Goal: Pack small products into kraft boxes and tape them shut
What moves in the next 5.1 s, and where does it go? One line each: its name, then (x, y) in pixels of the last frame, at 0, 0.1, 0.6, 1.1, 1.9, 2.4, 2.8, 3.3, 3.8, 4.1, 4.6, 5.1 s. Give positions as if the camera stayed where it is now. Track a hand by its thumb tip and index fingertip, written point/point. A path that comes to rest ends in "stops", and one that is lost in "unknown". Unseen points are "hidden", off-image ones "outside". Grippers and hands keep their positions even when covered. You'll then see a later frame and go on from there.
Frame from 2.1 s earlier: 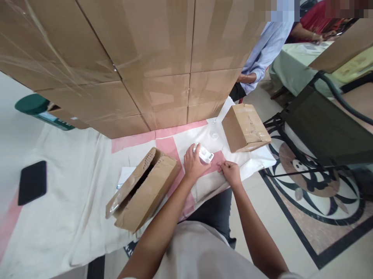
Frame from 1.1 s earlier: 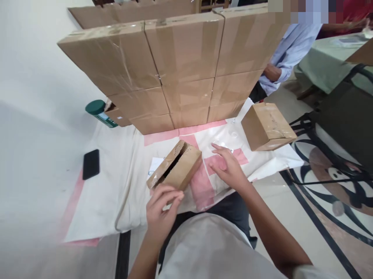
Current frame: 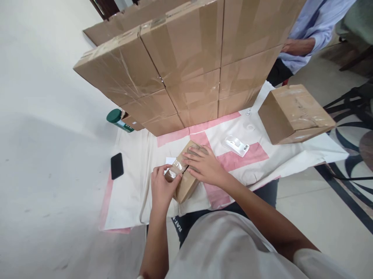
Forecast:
long kraft box with printed top: (186, 170) (187, 171) (189, 170) (199, 179) (199, 180) (196, 179) (199, 178) (201, 178) (204, 175) (204, 176) (202, 187) (206, 187)
strip of clear tape: (174, 170) (173, 170) (174, 167) (175, 164) (166, 166) (193, 190) (208, 169) (208, 170) (214, 182) (214, 174) (208, 182) (208, 182)
left hand: (179, 174)/(172, 167) (178, 173)/(170, 166) (172, 165)/(169, 162) (171, 164)/(175, 159) (161, 162)/(165, 165) (190, 190)/(190, 194) (187, 187)/(186, 190) (190, 188)/(188, 191) (202, 189)/(202, 190) (199, 179)/(193, 163) (191, 188)/(191, 172) (194, 192)/(194, 173)
right hand: (188, 169)/(183, 163) (188, 168)/(182, 163) (193, 193)/(191, 195) (220, 172)/(214, 152) (223, 169)/(217, 156) (200, 192)/(194, 194) (227, 153)/(225, 155) (224, 151)/(230, 159) (222, 188)/(221, 179) (232, 175)/(228, 176) (229, 172)/(227, 176) (225, 182)/(226, 175)

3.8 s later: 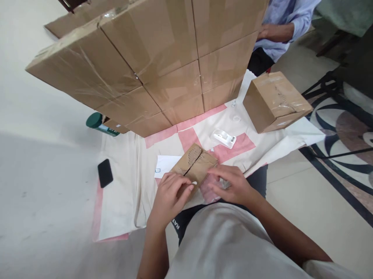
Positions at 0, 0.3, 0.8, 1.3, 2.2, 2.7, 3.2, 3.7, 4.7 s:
long kraft box with printed top: (191, 172) (190, 173) (191, 184) (193, 185) (197, 193) (292, 176) (289, 131) (266, 97) hidden
taped kraft box: (275, 102) (275, 102) (275, 102) (275, 102) (275, 102) (275, 102) (275, 102) (260, 57) hidden
strip of clear tape: (202, 177) (201, 170) (198, 178) (199, 178) (203, 187) hidden hidden hidden hidden
left hand: (191, 186)/(190, 187) (186, 177)/(179, 161) (182, 186)/(180, 170) (185, 189)/(183, 171) (185, 180)/(186, 170) (189, 166)/(184, 156) (189, 165)/(184, 156) (188, 166)/(184, 156) (170, 163)/(174, 162)
right hand: (210, 183)/(208, 174) (218, 168)/(215, 170) (217, 165)/(216, 169) (215, 175)/(216, 168) (230, 223)/(219, 167) (303, 211)/(363, 190) (286, 152)/(338, 141) (260, 111)/(295, 97) (154, 152)/(148, 146)

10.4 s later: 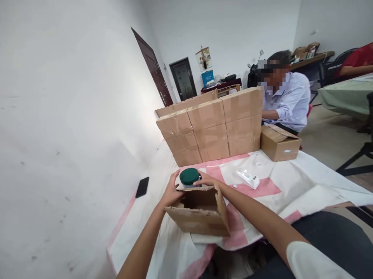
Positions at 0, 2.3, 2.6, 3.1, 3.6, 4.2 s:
kraft box with torn flaps: (198, 211) (212, 219) (215, 219) (217, 214) stops
green lidded canister: (190, 179) (185, 194) (185, 195) (191, 206) (201, 210) (203, 216)
left hand: (187, 191)/(182, 172) (182, 200)/(181, 194) (187, 206)/(188, 198) (182, 188)/(181, 201) (183, 188)/(185, 198) (183, 188)/(185, 199)
right hand: (194, 183)/(192, 174) (186, 202)/(185, 174) (188, 213)/(185, 176) (194, 223)/(186, 184) (204, 225)/(199, 195) (203, 216)/(203, 209)

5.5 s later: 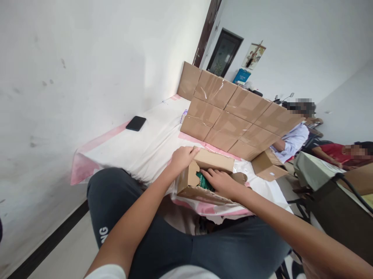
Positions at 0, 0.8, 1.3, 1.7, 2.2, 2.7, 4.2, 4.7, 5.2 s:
kraft box with torn flaps: (209, 178) (210, 180) (214, 172) (216, 168) stops
green lidded canister: (206, 181) (210, 178) (212, 170) (214, 162) hidden hidden hidden hidden hidden
left hand: (199, 148)/(194, 156) (197, 147)/(192, 156) (201, 142)/(195, 150) (199, 139)/(197, 147) (210, 174)/(215, 162) stops
right hand: (208, 188)/(201, 169) (257, 166)/(251, 163) (250, 180)/(229, 173) (247, 170)/(234, 166) (229, 168)/(235, 162) (229, 170)/(231, 162) (243, 171)/(244, 172) (245, 170)/(243, 173) (241, 172)/(243, 173)

